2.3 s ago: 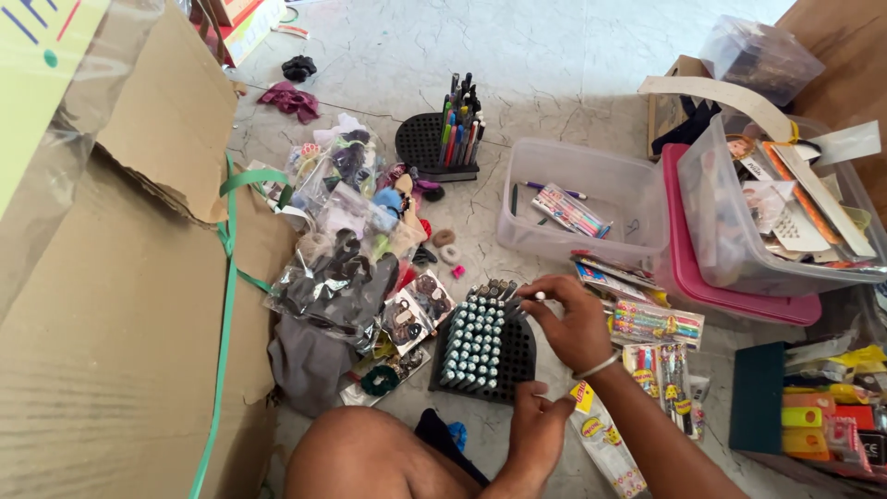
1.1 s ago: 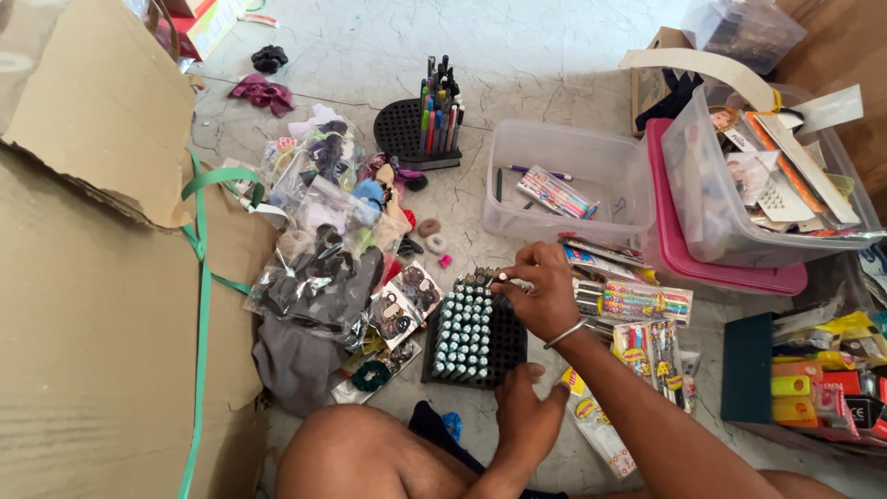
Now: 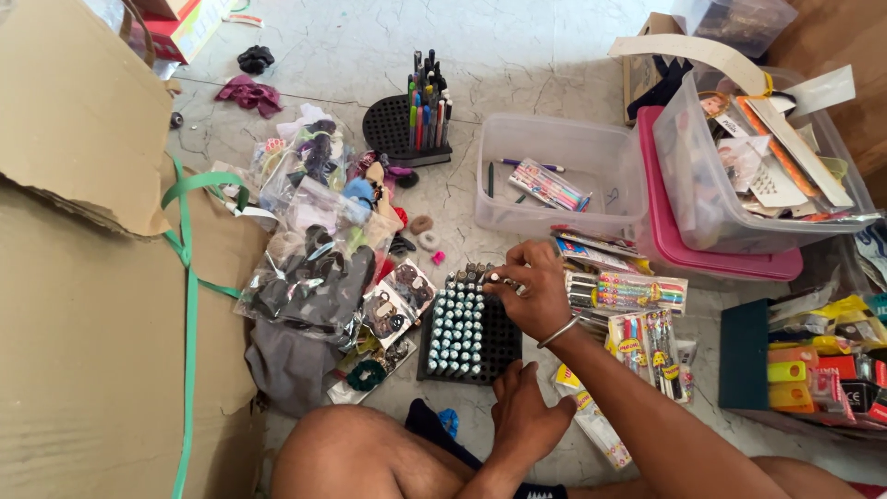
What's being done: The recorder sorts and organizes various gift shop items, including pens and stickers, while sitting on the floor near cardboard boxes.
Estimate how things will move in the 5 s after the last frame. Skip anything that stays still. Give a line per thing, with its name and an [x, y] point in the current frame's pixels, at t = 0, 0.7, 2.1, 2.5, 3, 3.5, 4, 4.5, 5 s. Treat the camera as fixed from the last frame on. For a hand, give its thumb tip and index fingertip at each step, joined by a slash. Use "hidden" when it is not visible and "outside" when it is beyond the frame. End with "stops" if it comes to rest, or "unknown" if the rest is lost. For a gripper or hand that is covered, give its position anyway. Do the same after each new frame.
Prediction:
black pen with white tip: [507, 284] [494, 278] [506, 278] [523, 298] [514, 285] [511, 286] [508, 283] [513, 279] [512, 275]
left hand: [571, 403]/[530, 364] [571, 405]/[531, 365] [570, 404]/[530, 364] [569, 411]/[529, 369] [566, 414]/[529, 373] [566, 414]/[529, 372] [563, 422]/[531, 377] [552, 425]/[530, 371] [558, 420]/[535, 365]
right hand: [489, 288]/[496, 275] [490, 288]/[504, 273] [483, 274]/[487, 281] [513, 304]/[517, 283] [510, 294]/[515, 287] [513, 303]/[514, 287] [618, 360]/[619, 348] [504, 293]/[516, 275] [498, 291]/[507, 272]

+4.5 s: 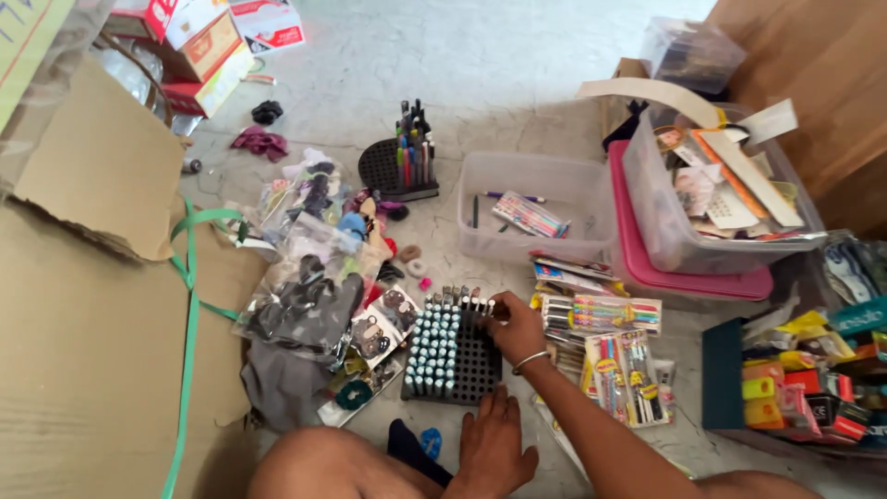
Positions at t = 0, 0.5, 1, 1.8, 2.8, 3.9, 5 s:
pen packet with yellow label: [642, 374] [642, 374] [642, 374] [622, 356] [618, 360] [549, 399] [537, 368]
left hand: [528, 451]/[507, 399] [535, 447]/[512, 392] [534, 446]/[509, 392] [534, 446]/[509, 400] [551, 432]/[537, 408] [549, 401]/[538, 400] [555, 375]/[543, 377]
right hand: [481, 322]/[492, 304] [474, 320]/[483, 302] [477, 317]/[477, 304] [592, 358]/[596, 349] [589, 386]/[597, 370] [600, 372]/[581, 365] [592, 372]/[582, 379]

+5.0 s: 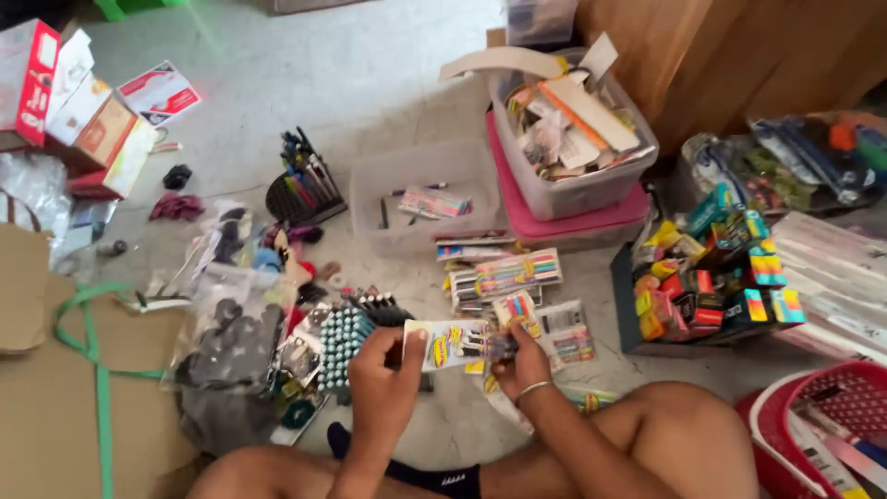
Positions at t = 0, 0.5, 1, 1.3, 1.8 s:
pen packet with yellow label: [449, 345] [489, 342] [532, 353] stops
bunch of black pens with white tips: [488, 344] [558, 309] [410, 361] [409, 381] [436, 382]
left hand: [420, 349]/[415, 353] [446, 349]/[436, 346] [419, 350]/[430, 355] [426, 376]/[423, 387] [437, 376]/[438, 366]
right hand: [515, 334]/[508, 343] [593, 269]/[589, 293] [461, 347]/[455, 358] [447, 365]/[445, 356] [409, 329]/[413, 323]

